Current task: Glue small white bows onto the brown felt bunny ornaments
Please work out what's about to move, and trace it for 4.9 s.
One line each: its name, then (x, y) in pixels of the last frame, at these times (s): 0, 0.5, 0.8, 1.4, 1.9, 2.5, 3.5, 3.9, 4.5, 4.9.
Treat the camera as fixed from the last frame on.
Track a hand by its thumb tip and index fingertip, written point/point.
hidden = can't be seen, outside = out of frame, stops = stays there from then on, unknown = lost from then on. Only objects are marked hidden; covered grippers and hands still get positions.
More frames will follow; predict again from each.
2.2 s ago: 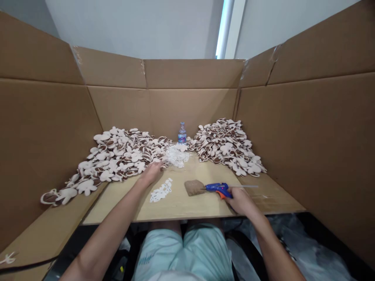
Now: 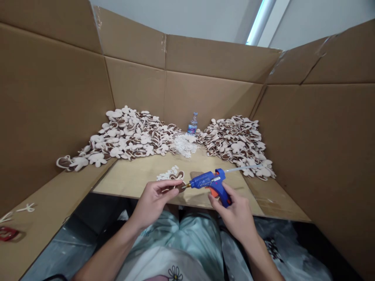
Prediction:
blue hot glue gun: (214, 181) (215, 182) (215, 181) (216, 181) (217, 180) (227, 180) (223, 186) stops
brown felt bunny ornament: (177, 183) (178, 182) (178, 182) (178, 181) (177, 181) (164, 170) (154, 167) stops
left hand: (180, 190)/(183, 182) (180, 189)/(182, 181) (179, 189)/(182, 181) (179, 189)/(182, 180) (179, 188)/(181, 180) (166, 176)/(167, 168) (158, 172)/(159, 165) stops
right hand: (210, 194)/(211, 186) (212, 195)/(212, 188) (212, 195)/(212, 189) (215, 194)/(215, 187) (215, 193)/(216, 186) (224, 187)/(225, 189) (173, 172)/(171, 172) (169, 175)/(169, 171) (174, 174)/(170, 176) (177, 179)/(172, 174)

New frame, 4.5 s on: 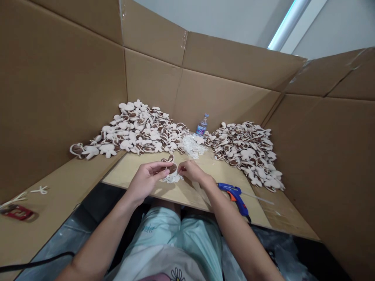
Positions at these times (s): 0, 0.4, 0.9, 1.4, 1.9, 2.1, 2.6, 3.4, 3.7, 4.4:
brown felt bunny ornament: (169, 165) (169, 166) (169, 166) (177, 170) (179, 174) (180, 175) (181, 177) (181, 180) (182, 180) (187, 182)
small white bow: hidden hidden hidden (192, 179) (192, 188) (189, 189) (190, 188) (189, 190) (188, 191) hidden
left hand: (173, 171)/(174, 164) (172, 172)/(174, 164) (173, 172)/(175, 165) (179, 177)/(183, 169) (183, 187)/(188, 176) (184, 189)/(189, 179) (185, 188)/(190, 186) (184, 189)/(188, 191) (185, 190)/(188, 192) (186, 192)/(194, 191)
right hand: (182, 173)/(178, 174) (185, 178)/(180, 173) (184, 174)/(181, 174) (194, 179)/(195, 174) (196, 191)/(195, 190) (196, 193)/(193, 190) (196, 193)/(194, 191) (195, 192)/(192, 191) (191, 191)/(194, 191) (190, 197)/(197, 186)

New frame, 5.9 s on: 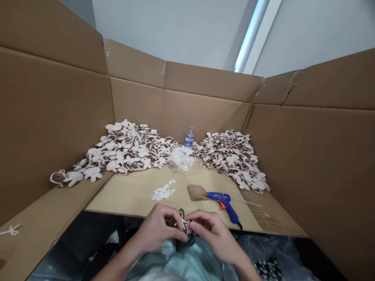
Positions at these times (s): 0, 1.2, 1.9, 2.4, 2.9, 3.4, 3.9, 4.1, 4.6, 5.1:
blue hot glue gun: (223, 200) (223, 200) (230, 192) (232, 189) (228, 188) (218, 189) (211, 195) stops
brown felt bunny ornament: hidden hidden (175, 162) (174, 168) (166, 179) (170, 189) (176, 195) stops
left hand: (190, 242)/(185, 234) (159, 173)/(157, 173) (178, 165)/(178, 161) (179, 166)/(179, 163) (167, 180)/(169, 181) (173, 194)/(176, 191) (178, 203)/(180, 197) stops
right hand: (191, 224)/(184, 221) (232, 204)/(232, 204) (231, 202)/(229, 203) (232, 200)/(228, 198) (222, 198)/(222, 194) (212, 201)/(217, 198) (207, 208)/(211, 204) (208, 209)/(210, 204) (211, 209)/(211, 203) (212, 208)/(213, 203)

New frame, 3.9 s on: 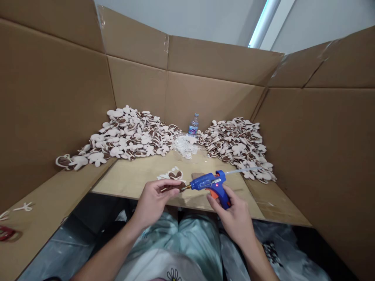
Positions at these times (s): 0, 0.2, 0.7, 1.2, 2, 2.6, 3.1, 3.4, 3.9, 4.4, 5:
blue hot glue gun: (214, 183) (213, 182) (215, 183) (216, 183) (218, 181) (227, 176) (231, 186) (231, 186) (227, 190) stops
brown felt bunny ornament: (177, 182) (177, 183) (178, 183) (178, 183) (178, 182) (174, 181) (170, 174) (166, 172) (161, 170) stops
small white bow: hidden hidden hidden hidden hidden hidden hidden hidden hidden (173, 176) (182, 179)
left hand: (180, 189)/(181, 183) (180, 190)/(182, 184) (180, 190)/(182, 183) (180, 190)/(182, 184) (180, 190)/(181, 184) (177, 187)/(178, 182) (172, 180)/(172, 174) (168, 177)/(168, 171) (164, 176)/(165, 169) (163, 176)/(165, 169) (163, 179)/(166, 173)
right hand: (209, 195)/(213, 191) (210, 196)/(212, 191) (213, 196)/(213, 190) (214, 195)/(215, 190) (215, 194)/(215, 190) (221, 187)/(222, 185) (227, 192)/(230, 195) (226, 189)/(231, 190) (176, 180)/(174, 181) (174, 177)/(171, 179) (184, 179)/(182, 179)

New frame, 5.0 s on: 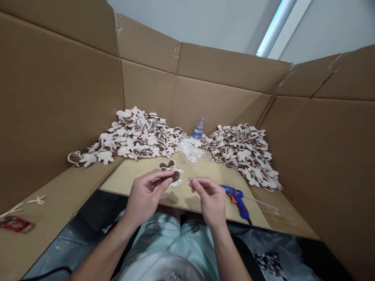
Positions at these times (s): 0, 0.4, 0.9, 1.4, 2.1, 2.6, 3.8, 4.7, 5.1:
brown felt bunny ornament: (171, 171) (172, 175) (173, 179) (175, 180) (178, 181) (179, 184) (179, 189) (189, 182) (191, 180)
small white bow: (190, 181) (183, 185) (182, 186) (181, 188) (181, 192) (182, 192) (186, 195) (189, 186) (187, 184)
left hand: (173, 180)/(176, 174) (177, 188)/(179, 180) (178, 190)/(180, 186) (179, 192)/(178, 191) (180, 193)/(178, 190) (185, 197)/(175, 193) (188, 201)/(183, 197) (183, 201)/(183, 181) (183, 189)/(185, 193)
right hand: (192, 181)/(190, 182) (186, 188)/(184, 187) (185, 189)/(183, 187) (184, 190)/(188, 188) (189, 188)/(189, 187) (190, 190)/(186, 180) (188, 189)/(182, 187) (198, 182)/(194, 181) (197, 186)/(195, 183)

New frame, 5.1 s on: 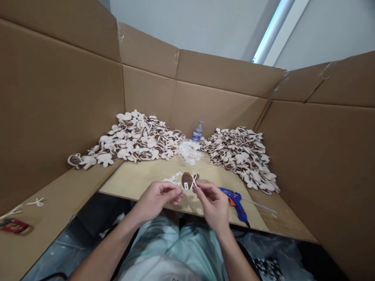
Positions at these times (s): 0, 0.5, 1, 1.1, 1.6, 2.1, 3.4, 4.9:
brown felt bunny ornament: (190, 182) (191, 183) (207, 186) (209, 186) (203, 201) hidden hidden hidden
small white bow: (186, 186) (186, 187) (203, 189) (206, 189) (200, 205) hidden hidden hidden
left hand: (182, 191)/(184, 195) (181, 190)/(182, 198) (178, 192)/(177, 192) (176, 190)/(176, 189) (153, 170)/(153, 174) (155, 173)/(152, 174) (147, 174)/(142, 180) (143, 151)/(140, 148)
right hand: (195, 188)/(194, 185) (195, 190)/(196, 191) (212, 193)/(213, 193) (214, 194)/(215, 193) (209, 199)/(209, 204) (245, 185)/(244, 176) (241, 189)/(238, 183) (235, 206)/(235, 209)

